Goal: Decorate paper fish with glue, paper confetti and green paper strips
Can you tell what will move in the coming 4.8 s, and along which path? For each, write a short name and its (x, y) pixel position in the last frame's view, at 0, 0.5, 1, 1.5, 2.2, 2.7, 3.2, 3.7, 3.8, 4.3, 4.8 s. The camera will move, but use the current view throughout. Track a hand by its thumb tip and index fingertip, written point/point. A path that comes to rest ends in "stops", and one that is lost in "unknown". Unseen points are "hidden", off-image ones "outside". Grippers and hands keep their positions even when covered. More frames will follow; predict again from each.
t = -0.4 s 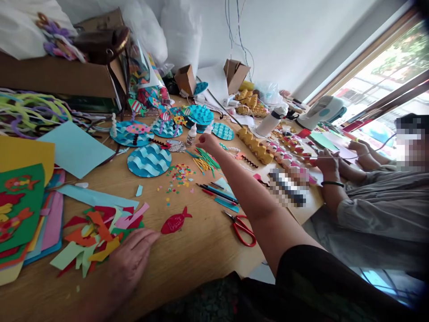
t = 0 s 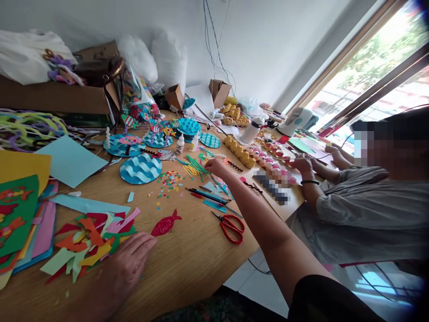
long green paper strip: hidden hidden (200, 164) (206, 166) (188, 206) (175, 221) (175, 240) (174, 239) stops
left hand: (143, 252)/(157, 241) (138, 252)/(151, 242) (137, 251)/(151, 243) (137, 250)/(151, 241) (189, 195)/(186, 193) (174, 201)/(169, 202) (178, 217)/(174, 222) (178, 221)/(173, 227) (177, 221)/(174, 227) (167, 216)/(163, 220) (164, 216)/(160, 221)
right hand: (207, 170)/(205, 169) (200, 166)/(203, 165) (203, 164)/(205, 162) (213, 167)/(210, 170) (191, 216)/(194, 223) (191, 226)/(189, 221) (181, 238)/(175, 236) (178, 242)/(173, 245) (179, 243)/(174, 245) (179, 243)/(173, 245) (176, 247)/(172, 249)

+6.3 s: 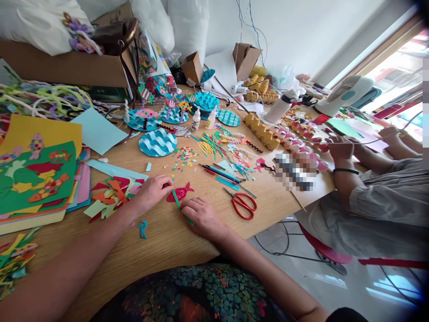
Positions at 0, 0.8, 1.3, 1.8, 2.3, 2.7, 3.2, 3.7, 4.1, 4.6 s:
right hand: (184, 213)/(182, 217) (184, 214)/(183, 219) (184, 214)/(182, 219) (183, 215)/(181, 219) (182, 215)/(181, 219) (183, 215)/(181, 219) (183, 215)/(182, 219) (183, 214)/(181, 219) (182, 215)/(181, 220) (179, 252)/(185, 230)

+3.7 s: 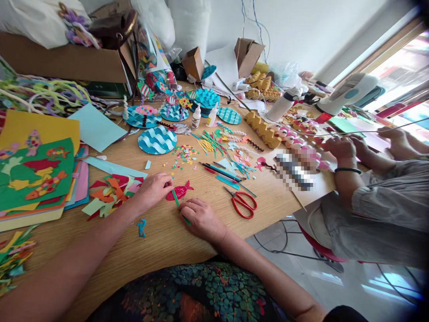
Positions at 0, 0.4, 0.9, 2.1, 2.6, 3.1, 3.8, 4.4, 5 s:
left hand: (172, 187)/(171, 190) (172, 186)/(171, 189) (169, 186)/(171, 189) (170, 220)/(182, 214) (171, 221)/(183, 213) (170, 224)/(183, 215) (165, 186)/(175, 184) (165, 185)/(174, 185) (163, 181)/(167, 180)
right hand: (183, 213)/(181, 218) (182, 214)/(181, 219) (178, 250)/(184, 229) (183, 195)/(176, 199) (180, 194)/(174, 199) (176, 189)/(173, 192) (179, 203)/(167, 200) (182, 211)/(172, 203) (211, 194)/(204, 191)

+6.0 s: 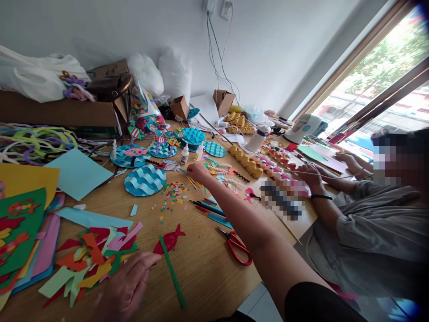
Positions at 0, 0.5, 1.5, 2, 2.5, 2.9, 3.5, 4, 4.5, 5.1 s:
short yellow paper strip: hidden hidden hidden hidden hidden hidden (195, 186) (182, 217) (180, 231) (170, 243)
left hand: (147, 272)/(157, 259) (149, 268)/(161, 259) (143, 254)/(150, 246) (142, 256)/(149, 248) (145, 257)/(154, 251) (143, 259)/(153, 252) (143, 241)/(150, 234) (183, 216)/(178, 222) (184, 224)/(177, 229) (169, 234)/(165, 238)
right hand: (189, 173)/(187, 172) (187, 167)/(186, 169) (218, 182)/(214, 182) (202, 182)/(200, 182) (196, 184)/(195, 183) (198, 184)/(196, 183) (198, 185)/(197, 188) (186, 226)/(187, 225) (188, 236)/(182, 237) (177, 251)/(173, 254)

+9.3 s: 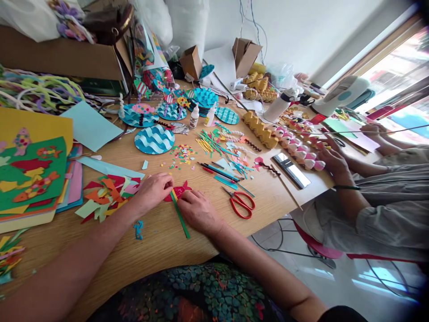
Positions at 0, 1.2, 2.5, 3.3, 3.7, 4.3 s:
left hand: (172, 186)/(171, 190) (168, 218)/(182, 208) (169, 217)/(180, 208) (163, 216)/(179, 207) (161, 189)/(175, 185) (163, 190)/(175, 186)
right hand: (180, 205)/(182, 207) (177, 189)/(174, 196) (177, 187)/(174, 191) (180, 185)/(177, 192) (182, 204)/(172, 200) (182, 208)/(174, 204)

